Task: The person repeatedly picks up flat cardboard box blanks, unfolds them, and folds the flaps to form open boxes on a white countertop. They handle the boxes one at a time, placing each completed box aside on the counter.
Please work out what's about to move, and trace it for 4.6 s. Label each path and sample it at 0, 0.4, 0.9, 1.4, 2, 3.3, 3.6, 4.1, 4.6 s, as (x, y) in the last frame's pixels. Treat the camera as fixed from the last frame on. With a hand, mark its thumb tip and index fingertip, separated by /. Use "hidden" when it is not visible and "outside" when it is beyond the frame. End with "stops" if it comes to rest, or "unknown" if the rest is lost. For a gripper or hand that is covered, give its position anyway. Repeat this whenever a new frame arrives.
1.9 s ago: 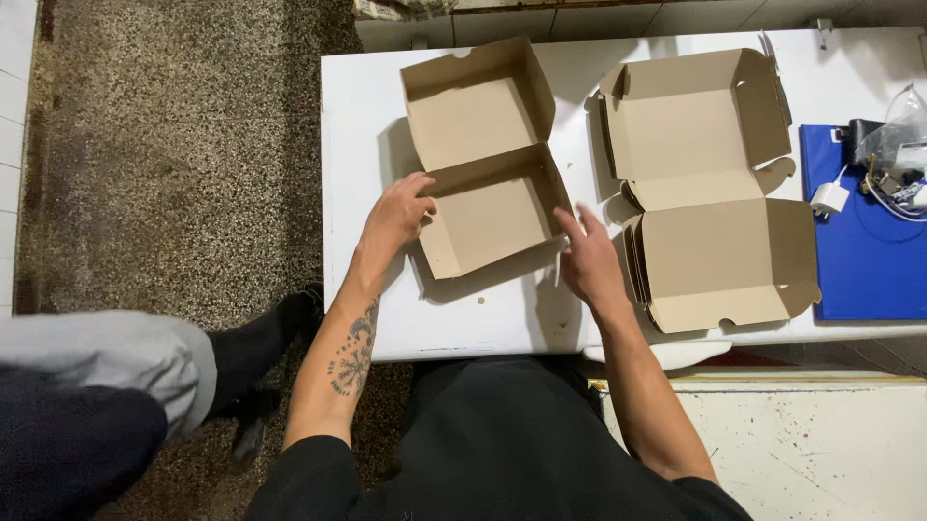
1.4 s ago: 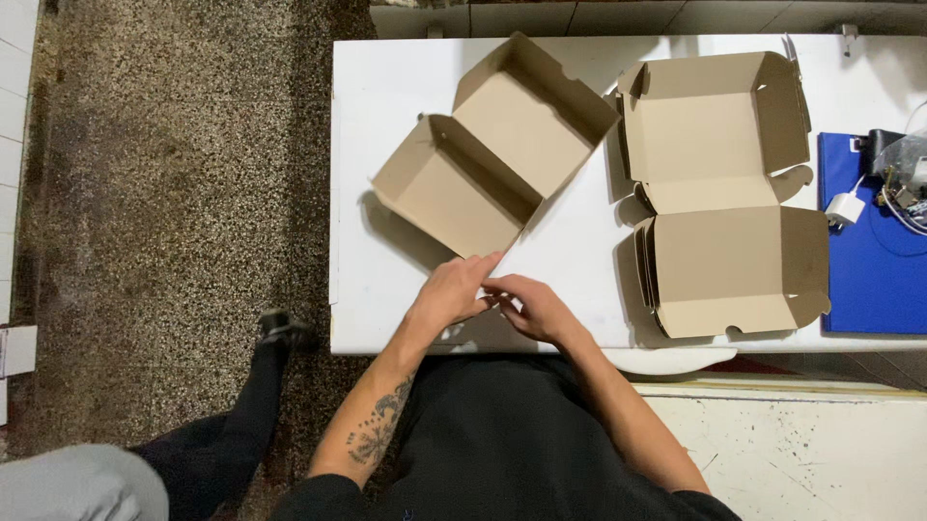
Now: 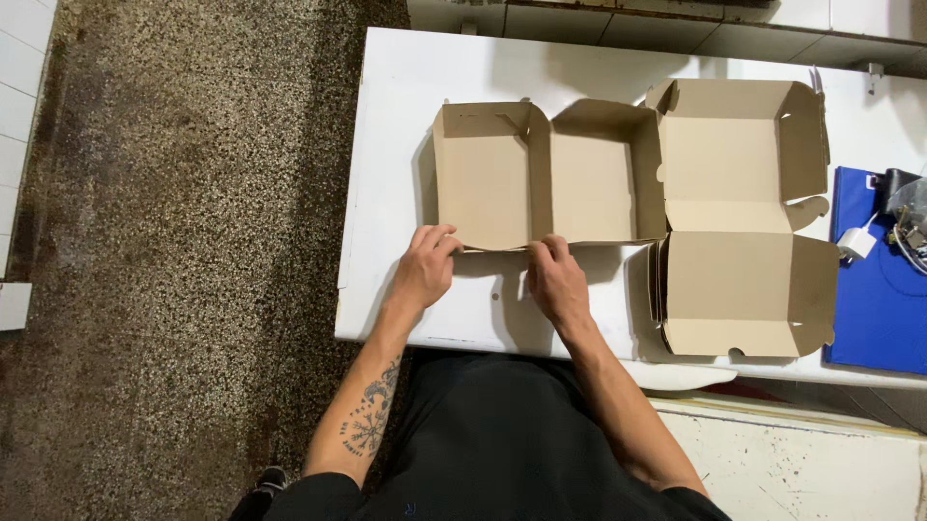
brown cardboard clamshell box: (550, 177) (534, 179) (490, 179) (479, 185) (477, 189) (500, 173) (498, 176) (493, 186) (506, 205)
left hand: (446, 256)/(457, 253) (425, 251)/(417, 254) (449, 233)/(452, 226) (521, 271)/(539, 257) (490, 269)/(498, 262) (553, 259)/(548, 252) (484, 291)/(491, 268) (422, 252)/(386, 210) (444, 290)/(444, 259)
right hand: (538, 265)/(532, 251) (526, 278)/(521, 259) (578, 266)/(578, 252) (562, 268)/(577, 241) (607, 275)/(624, 236) (552, 306)/(556, 266) (570, 299)/(576, 269) (551, 273)/(595, 243) (578, 288)/(590, 293)

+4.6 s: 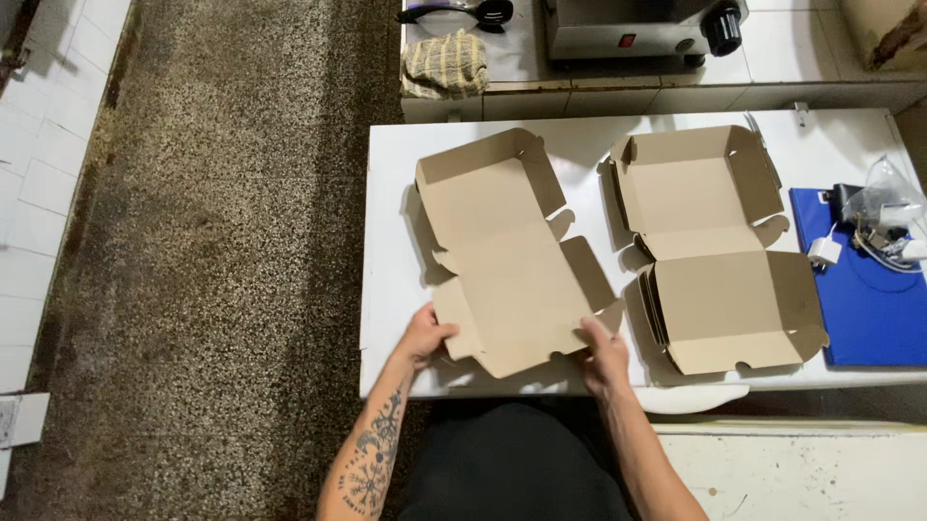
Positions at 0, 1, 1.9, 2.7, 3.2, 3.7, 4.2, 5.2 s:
brown cardboard clamshell box: (507, 253) (583, 301) (716, 245) (712, 240) (721, 240) stops
left hand: (462, 336)/(457, 309) (482, 202)/(486, 201) (654, 129)/(658, 120) (628, 143)/(638, 144) (655, 137)/(661, 114) (706, 314)/(724, 298) (694, 502)/(702, 495) outside
right hand: (583, 319)/(595, 324) (649, 418)/(668, 423) (770, 341)/(773, 348) (751, 342)/(764, 360) (745, 363)/(753, 364) (726, 484)/(727, 479) outside outside

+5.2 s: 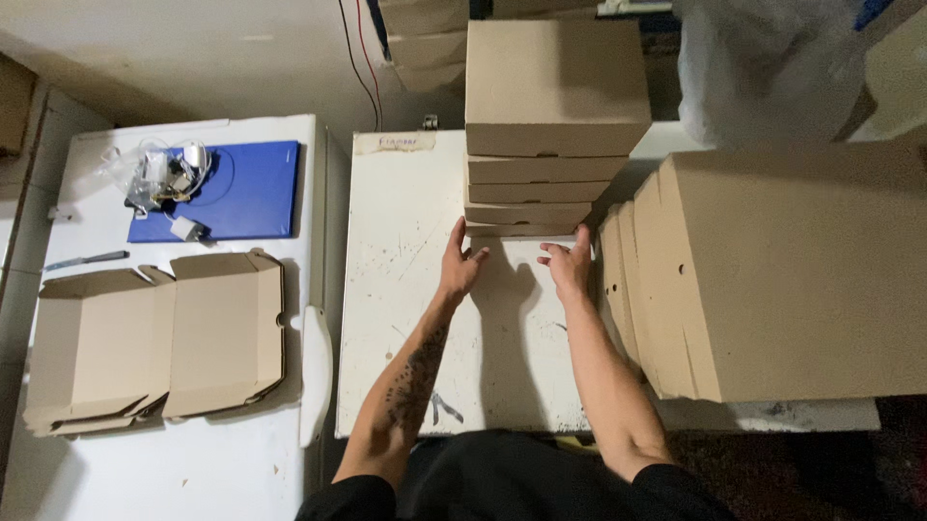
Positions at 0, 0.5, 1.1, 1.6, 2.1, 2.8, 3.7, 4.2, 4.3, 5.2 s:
brown cardboard clamshell box: (555, 87) (532, 153) (535, 163) (347, 312) (200, 513) outside (156, 519) outside outside outside
stack of closed cardboard boxes: (539, 185) (519, 247) (513, 240) (513, 240) (513, 240) (513, 240) hidden hidden hidden hidden
left hand: (491, 249)/(462, 218) (463, 310)/(444, 274) (452, 276)/(423, 215) (268, 415)/(254, 438) outside outside outside outside outside outside
right hand: (550, 246)/(577, 223) (540, 307)/(565, 280) (581, 271)/(635, 223) (428, 388)/(443, 362) (242, 491)/(256, 472) (188, 494)/(198, 484) (158, 510)/(194, 472) outside/(198, 497) outside/(186, 515) outside

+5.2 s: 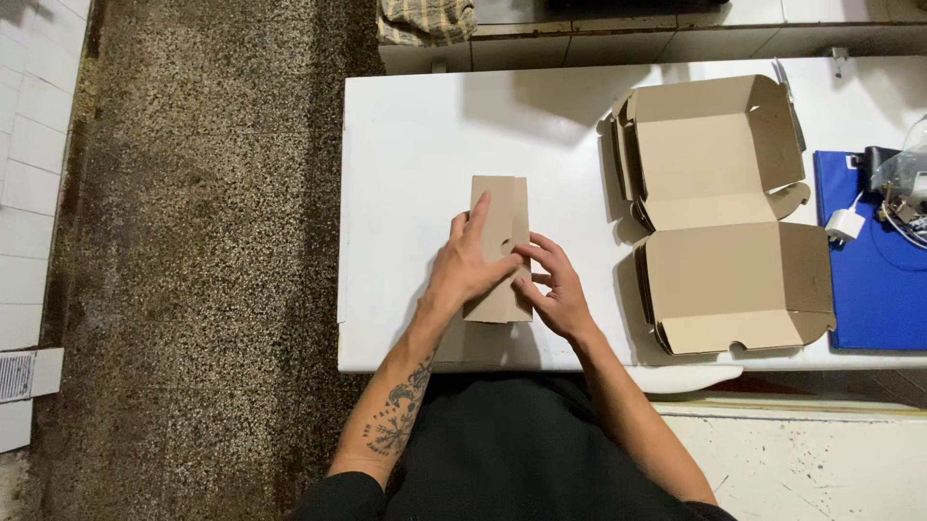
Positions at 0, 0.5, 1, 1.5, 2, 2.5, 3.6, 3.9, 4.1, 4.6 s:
brown cardboard clamshell box: (498, 249) (480, 245) (486, 229) (490, 220) (485, 222) (484, 223) (480, 214) (477, 209) (474, 206) (478, 184)
left hand: (524, 264)/(484, 195) (404, 241)/(389, 208) (396, 210)/(395, 200) (456, 240)/(448, 224) (495, 265)/(492, 257) (519, 286)/(516, 288) (490, 280)/(489, 282) (460, 273)/(456, 268) (486, 282)/(492, 268) (465, 272)/(463, 276)
right hand: (516, 279)/(517, 248) (569, 272)/(580, 252) (576, 264)/(578, 247) (562, 296)/(568, 269) (572, 285)/(575, 273) (560, 289)/(587, 253) (573, 285)/(568, 264) (559, 297)/(559, 267) (574, 267)/(574, 237) (567, 257)/(567, 248)

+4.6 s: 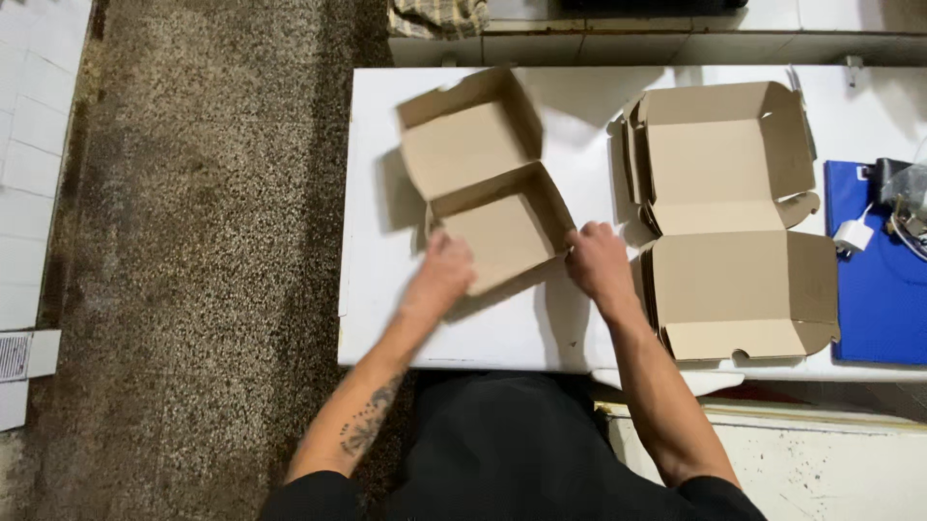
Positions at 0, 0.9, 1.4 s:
brown cardboard clamshell box: (484, 181) (506, 176) (507, 174)
left hand: (467, 269)/(465, 274) (454, 264)/(456, 261) (454, 255)/(454, 253)
right hand: (571, 257)/(571, 249) (534, 270)/(518, 239) (516, 275)/(501, 245)

